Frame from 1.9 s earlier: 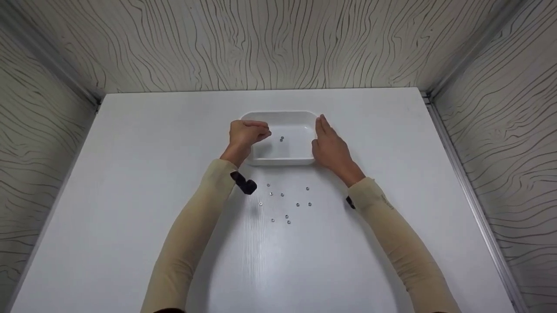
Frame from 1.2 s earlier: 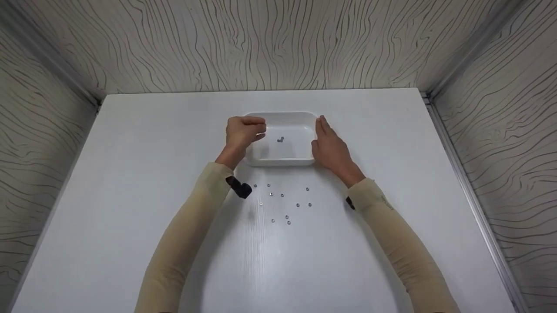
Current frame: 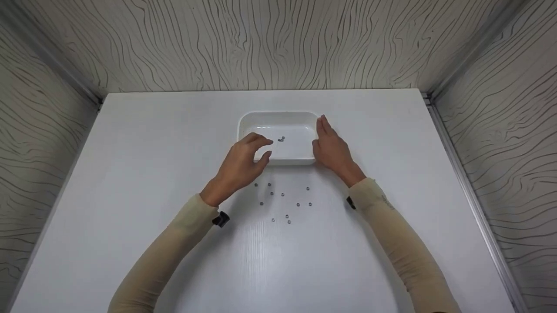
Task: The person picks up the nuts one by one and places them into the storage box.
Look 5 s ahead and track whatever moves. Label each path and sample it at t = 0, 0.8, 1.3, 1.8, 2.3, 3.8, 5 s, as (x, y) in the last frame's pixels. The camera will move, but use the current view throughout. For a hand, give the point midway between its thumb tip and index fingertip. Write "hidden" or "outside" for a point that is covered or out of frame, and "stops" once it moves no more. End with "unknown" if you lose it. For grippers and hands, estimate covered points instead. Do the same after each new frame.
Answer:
left hand: (278, 156) (270, 184) (260, 195) (258, 196) (257, 200) (255, 193) (272, 173)

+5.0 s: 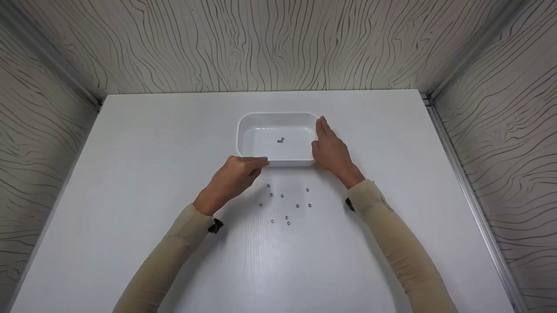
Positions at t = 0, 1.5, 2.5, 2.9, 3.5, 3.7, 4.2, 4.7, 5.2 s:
left hand: (271, 174) (279, 133) (274, 139) (273, 138) (273, 135) (276, 140) (276, 166) (269, 191) (268, 205)

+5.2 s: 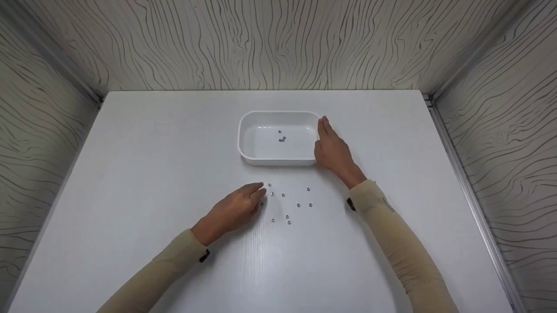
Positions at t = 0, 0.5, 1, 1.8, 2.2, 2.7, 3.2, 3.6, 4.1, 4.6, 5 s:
small metal nut: (261, 203) hidden hidden (259, 204) (259, 204) (260, 201) (262, 196) (270, 193) (274, 178) (277, 161) (280, 146)
left hand: (269, 204) (265, 211) (265, 212) (264, 213) (263, 215) (266, 212) (265, 208) (275, 208) (278, 192) (286, 171) (287, 153)

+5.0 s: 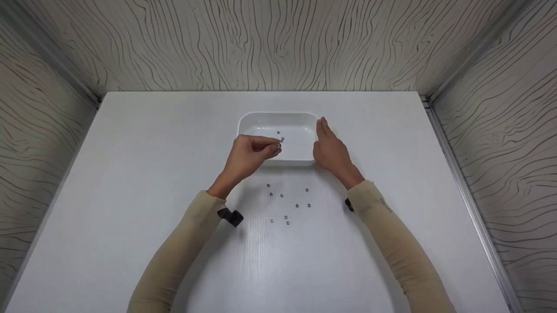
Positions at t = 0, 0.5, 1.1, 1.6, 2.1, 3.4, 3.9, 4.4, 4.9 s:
small metal nut: (278, 147) (275, 138) (271, 133) (269, 133) (279, 134) stops
left hand: (286, 154) (282, 141) (278, 138) (275, 138) (274, 135) (288, 179) (282, 208) (277, 226) (276, 228)

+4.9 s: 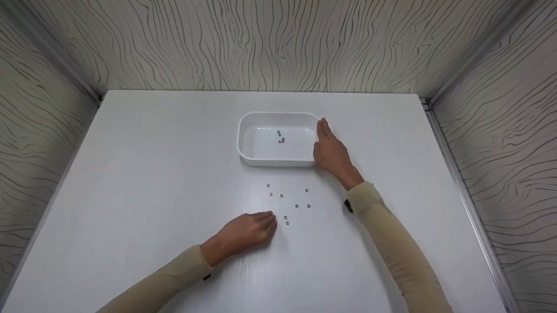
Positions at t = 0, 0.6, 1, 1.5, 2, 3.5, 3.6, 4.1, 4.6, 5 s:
small metal nut: hidden hidden (270, 219) (269, 220) (270, 218) (281, 188) (282, 184) (278, 162) (274, 141) (272, 132)
left hand: (276, 228) (272, 230) (271, 232) (269, 235) (272, 230) (284, 199) (284, 195) (287, 173) (282, 147) (278, 137)

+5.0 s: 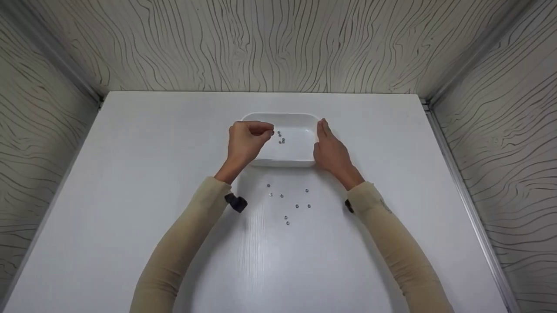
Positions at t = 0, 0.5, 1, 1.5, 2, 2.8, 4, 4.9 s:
left hand: (279, 137) (277, 137) (274, 138) (273, 135) (282, 149) (282, 179) (274, 205) (270, 212)

